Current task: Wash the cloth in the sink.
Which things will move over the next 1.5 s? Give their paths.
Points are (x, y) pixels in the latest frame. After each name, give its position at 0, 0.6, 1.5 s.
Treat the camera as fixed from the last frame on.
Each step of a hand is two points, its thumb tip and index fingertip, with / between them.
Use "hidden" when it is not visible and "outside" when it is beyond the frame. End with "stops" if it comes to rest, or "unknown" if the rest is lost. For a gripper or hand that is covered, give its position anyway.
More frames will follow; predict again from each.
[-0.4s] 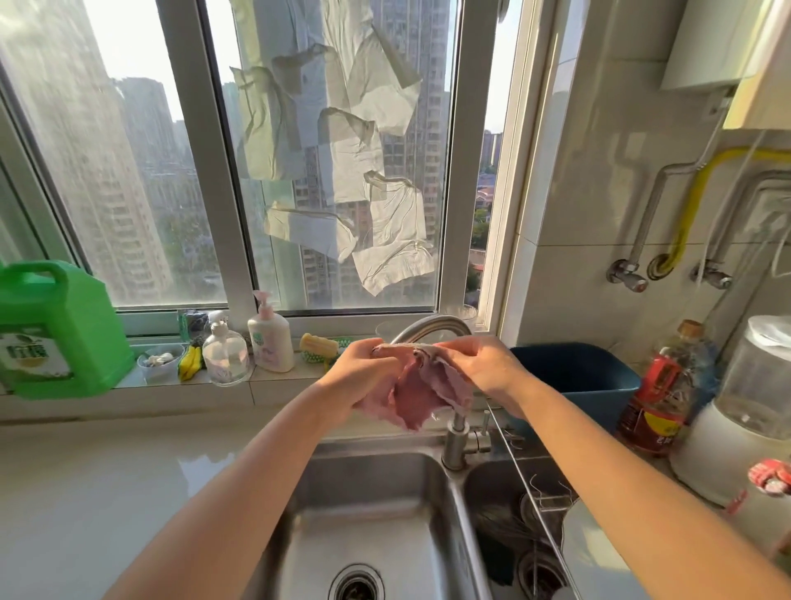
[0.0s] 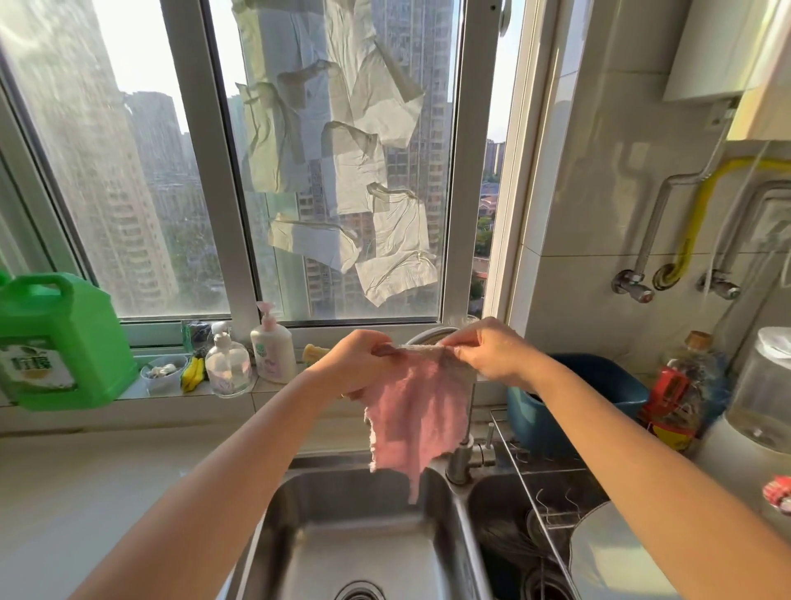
pink cloth: (415, 408) (427, 373) (425, 361)
left hand: (403, 359)/(388, 369) (404, 309)/(402, 319) (408, 342)/(399, 358)
right hand: (453, 347)/(435, 347) (466, 295)/(454, 298) (437, 320)/(433, 317)

